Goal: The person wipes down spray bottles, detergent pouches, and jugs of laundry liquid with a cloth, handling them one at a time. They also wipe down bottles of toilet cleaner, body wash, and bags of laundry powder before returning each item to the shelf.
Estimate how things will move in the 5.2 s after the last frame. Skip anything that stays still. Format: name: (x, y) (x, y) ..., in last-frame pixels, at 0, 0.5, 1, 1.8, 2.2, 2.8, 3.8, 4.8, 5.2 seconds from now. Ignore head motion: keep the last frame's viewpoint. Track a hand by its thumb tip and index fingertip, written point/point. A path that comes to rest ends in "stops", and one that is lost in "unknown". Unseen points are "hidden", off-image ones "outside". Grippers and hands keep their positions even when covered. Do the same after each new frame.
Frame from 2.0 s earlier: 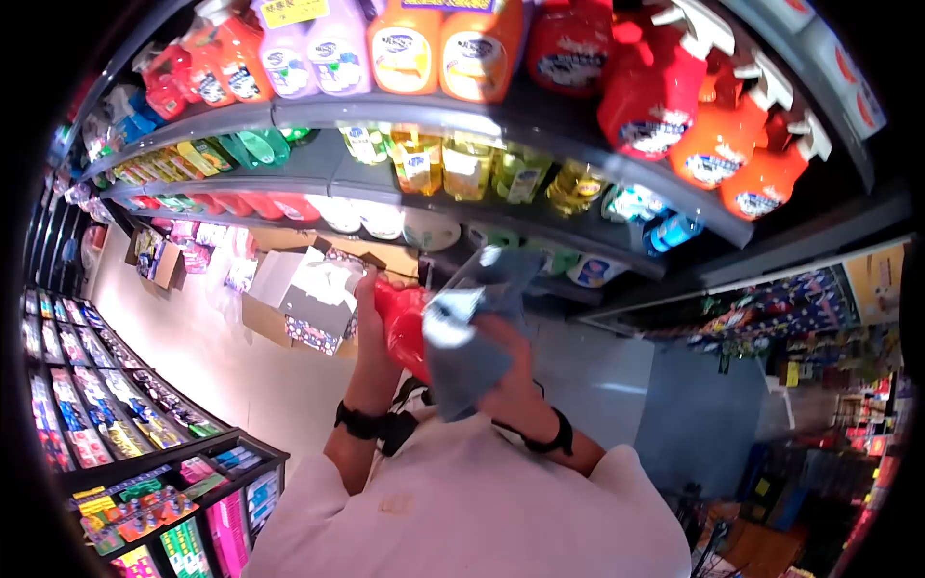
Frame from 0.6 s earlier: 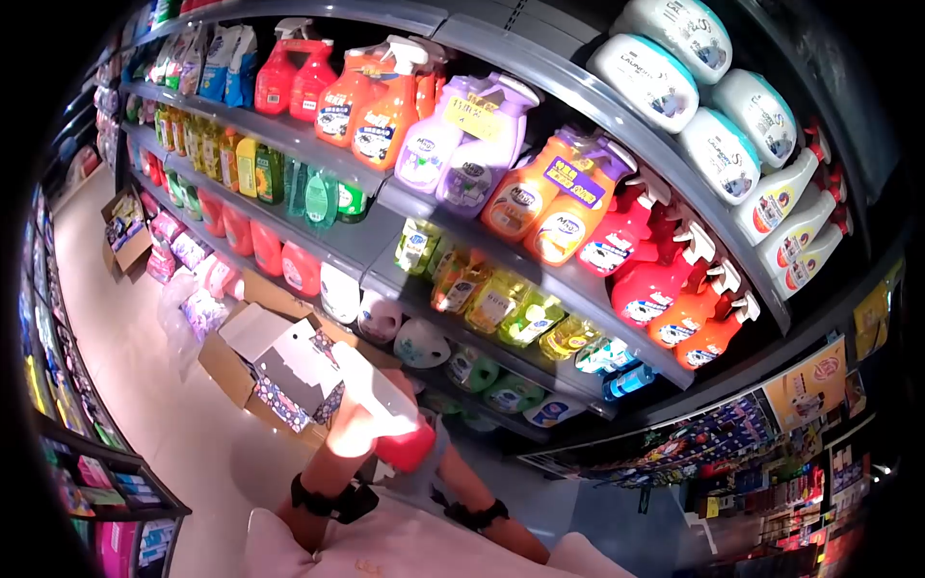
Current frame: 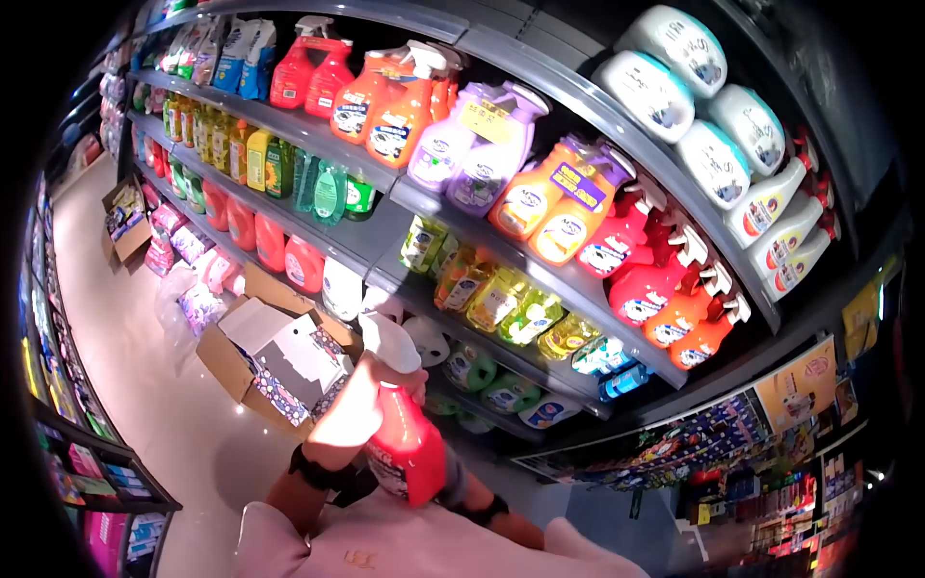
red spray bottle with white trigger: (405, 431) (427, 447) (424, 422) (428, 454) (428, 417) (400, 394) (374, 422) (414, 423) (439, 381)
grey-blue cleaning cloth: (451, 471) (462, 472) (476, 445) (494, 473) (459, 444) (445, 408) (419, 466) (442, 438) (461, 414)
left hand: (416, 378)/(412, 369) (463, 408)/(457, 391) (418, 350)/(423, 352) (444, 431)/(441, 418) (437, 385)/(439, 369) (400, 365)/(409, 361) (391, 388)/(398, 384) (425, 365)/(416, 360) (479, 341)/(466, 343)
right hand: (407, 434)/(386, 418) (432, 437)/(412, 422) (454, 410)/(444, 396) (440, 447)/(428, 420) (488, 403)/(468, 401) (441, 451)/(429, 430) (426, 412)/(400, 428) (436, 400)/(407, 392) (455, 433)/(458, 387)

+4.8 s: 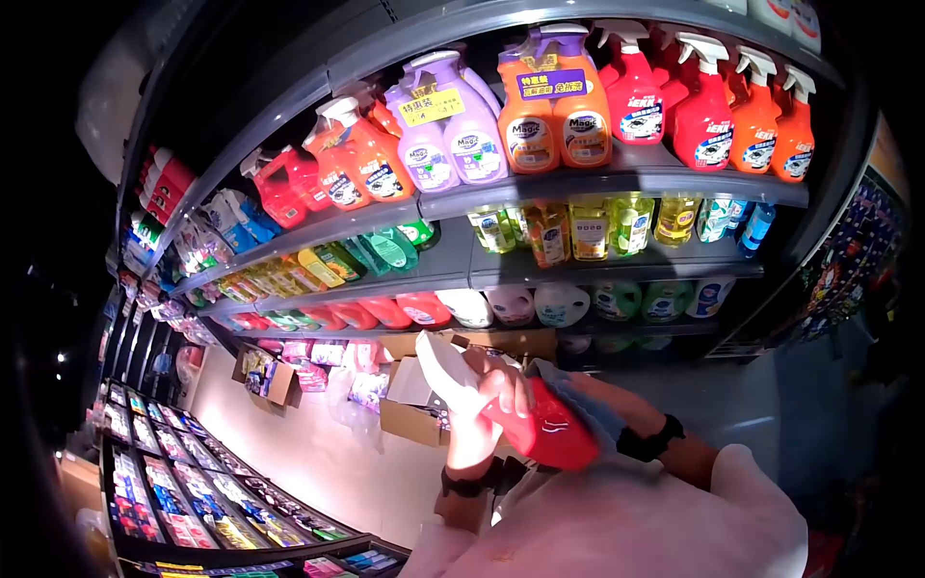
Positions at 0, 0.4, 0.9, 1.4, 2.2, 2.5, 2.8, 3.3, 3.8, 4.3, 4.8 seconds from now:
red spray bottle with white trigger: (532, 416) (535, 368) (622, 309) (659, 206) (647, 109) (633, 116) (637, 115) (640, 124) stops
grey-blue cleaning cloth: (581, 407) (585, 378) (660, 346) (676, 301) (711, 317) (706, 317) (703, 325) (723, 290) (584, 394) (413, 510) (334, 500)
left hand: (493, 374)/(488, 371) (534, 320)/(524, 329) (637, 244)/(634, 239) (682, 155)/(676, 158) (665, 60)/(669, 65) (650, 52)/(643, 51) (652, 48)/(650, 46) (719, 310)/(714, 293) (613, 405)/(605, 415) (446, 503)/(445, 509) (361, 483)/(363, 490)
right hand: (556, 377)/(533, 380) (583, 402)/(573, 351) (651, 341)/(635, 293) (676, 266)/(657, 269) (710, 283)/(695, 282) (706, 285)/(694, 287) (706, 290)/(691, 290) (745, 288)/(724, 276) (606, 375)/(583, 388) (404, 514)/(401, 525) (312, 494)/(315, 501)

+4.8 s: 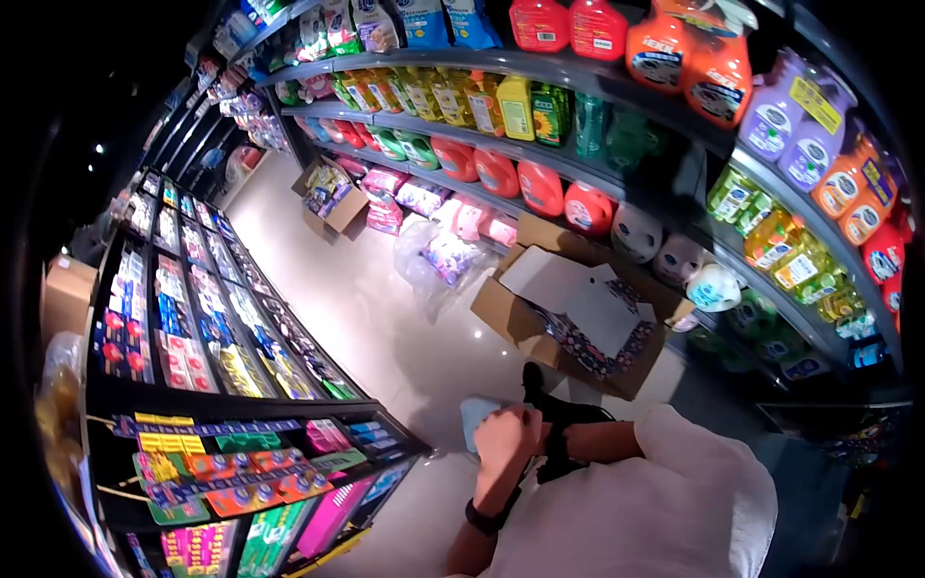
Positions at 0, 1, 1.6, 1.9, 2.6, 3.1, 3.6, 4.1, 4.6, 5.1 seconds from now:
grey-blue cleaning cloth: (481, 420) (522, 192) (464, 165) (462, 175) (519, 208) (505, 126) (480, 147) (495, 187) (487, 192) (497, 209)
blue and white detergent pouch: (471, 23) (471, 23) (468, 3) (478, 1) (428, 7) (482, 142) (482, 159) (489, 168) (470, 191) (479, 198)
left hand: (529, 408)/(522, 415) (462, 90)/(459, 83) (477, 6)/outside (489, 10)/outside (415, 4)/outside (471, 118)/(494, 97) (466, 138)/(496, 119) (469, 140)/(487, 128) (454, 155)/(464, 149) (467, 171)/(469, 154)
right hand: (459, 409)/(445, 413) (512, 163)/(521, 168) (456, 162)/(461, 147) (446, 169)/(455, 161) (538, 192)/(550, 181) (472, 141)/(495, 117) (464, 138)/(504, 126) (485, 162)/(496, 156) (490, 166)/(492, 163) (496, 190)/(501, 189)

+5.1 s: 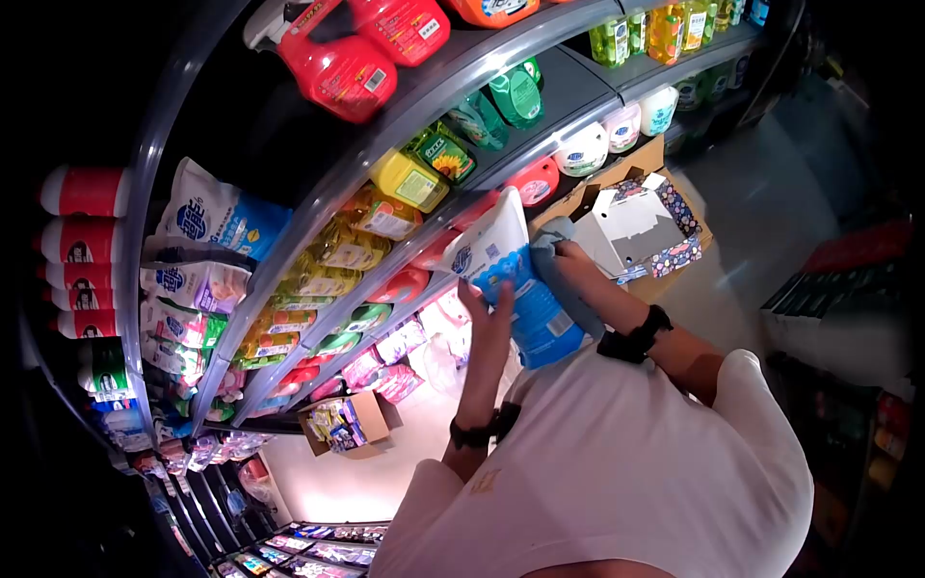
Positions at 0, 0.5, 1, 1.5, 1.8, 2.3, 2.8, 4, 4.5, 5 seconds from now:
grey-blue cleaning cloth: (558, 269) (495, 255) (512, 295) (520, 279) (517, 275) (493, 259) (517, 239) (607, 186) (610, 248) (619, 228)
blue and white detergent pouch: (516, 282) (497, 313) hidden hidden hidden (486, 288) (513, 281) (388, 202) (269, 121) (264, 128)
left hand: (502, 278)/(461, 264) (472, 333)/(499, 311) unknown
right hand: (539, 256)/(530, 251) (507, 272)/(505, 265) (538, 319)/(530, 310) (545, 305)/(533, 289) (533, 338)/(522, 314) (521, 301)/(498, 285) (516, 264)/(495, 245) (641, 133)/(597, 123) (630, 207)/(604, 202) (636, 189)/(608, 182)

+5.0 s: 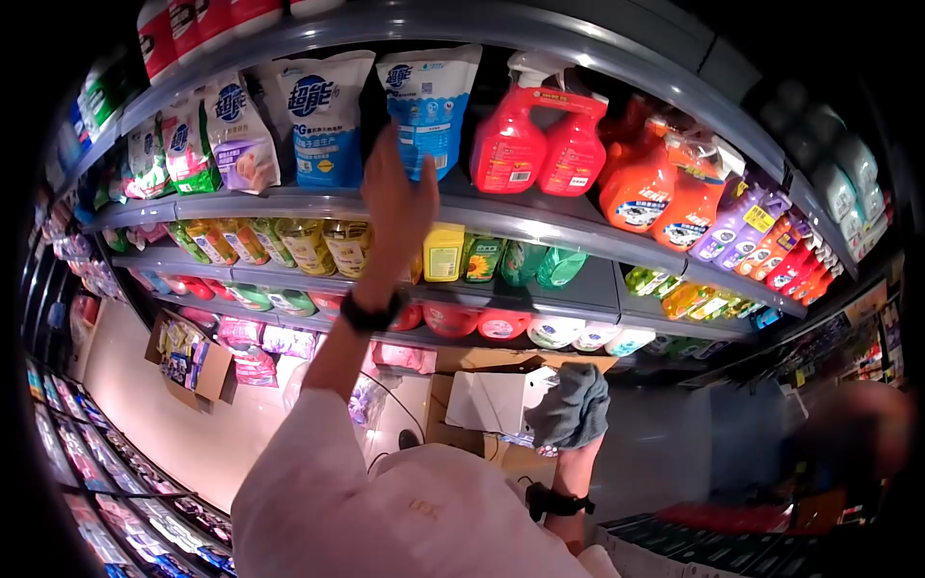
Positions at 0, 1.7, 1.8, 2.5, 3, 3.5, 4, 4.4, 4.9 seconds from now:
grey-blue cleaning cloth: (569, 407) (376, 326) (376, 332) (443, 355) (528, 348) (545, 429) (570, 429) (567, 428) (577, 421)
white bottle with red label and cap: (315, 6) (315, 6) (315, 6) outside (385, 281) (475, 422) (489, 435) (490, 409) (480, 432)
left hand: (429, 154)/(397, 119) (384, 353)/(403, 330) (331, 218)/(338, 164) outside (400, 296)/(382, 184) (501, 422)/(513, 384) (485, 447)/(487, 430) (475, 451)/(471, 411) (466, 479)/(462, 439)
right hand: (600, 391)/(586, 374) (374, 330)/(371, 327) (353, 328)/(357, 324) (416, 333)/(417, 318) (561, 341)/(550, 309) (536, 421)/(546, 399) (552, 412)/(562, 391) (539, 423)/(542, 399) (554, 416)/(558, 387)

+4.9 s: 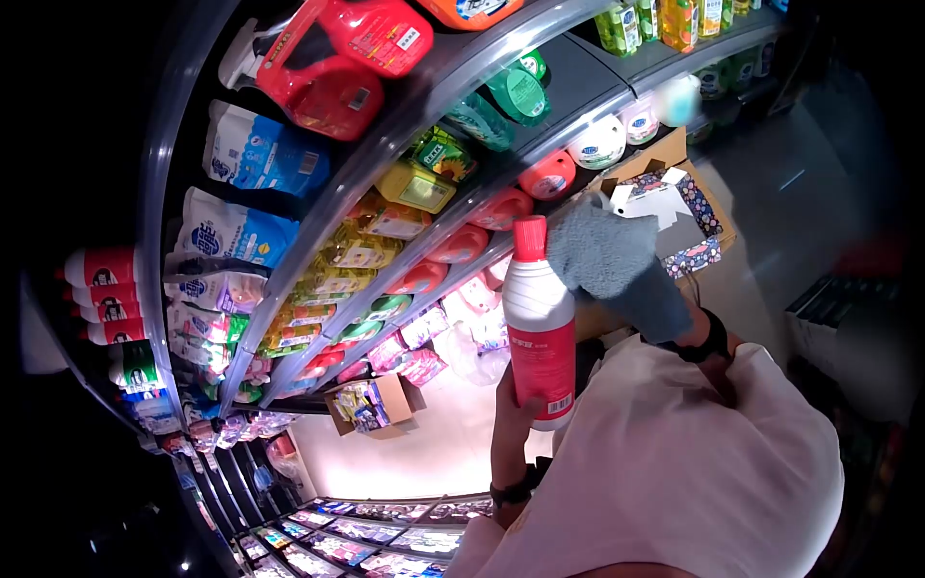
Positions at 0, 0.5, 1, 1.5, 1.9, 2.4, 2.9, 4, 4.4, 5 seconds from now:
grey-blue cleaning cloth: (614, 264) (642, 309) (612, 292) (623, 291) (625, 298) (605, 327) (605, 313) (568, 366) (592, 396) (574, 391)
white bottle with red label and cap: (541, 329) (573, 291) (557, 294) (551, 251) (550, 273) (555, 355) (549, 387) (512, 382) (516, 417) (480, 431)
left hand: (539, 393)/(528, 346) (567, 368)/(579, 333) (519, 335)/(578, 310) (593, 318)/(570, 287) (499, 327)/(482, 293) (439, 343)/(463, 346) (556, 419)/(546, 411) (511, 382)/(508, 379) (473, 421)/(466, 425) (433, 447)/(430, 451)
right hand: (582, 276)/(560, 242) (609, 301)/(607, 289) (598, 297)/(597, 284) (580, 291)/(579, 274) (615, 368)/(598, 374) (626, 338)/(608, 314) (572, 336)/(558, 294) (531, 419)/(516, 366) (590, 443)/(534, 387) (537, 428)/(504, 358)

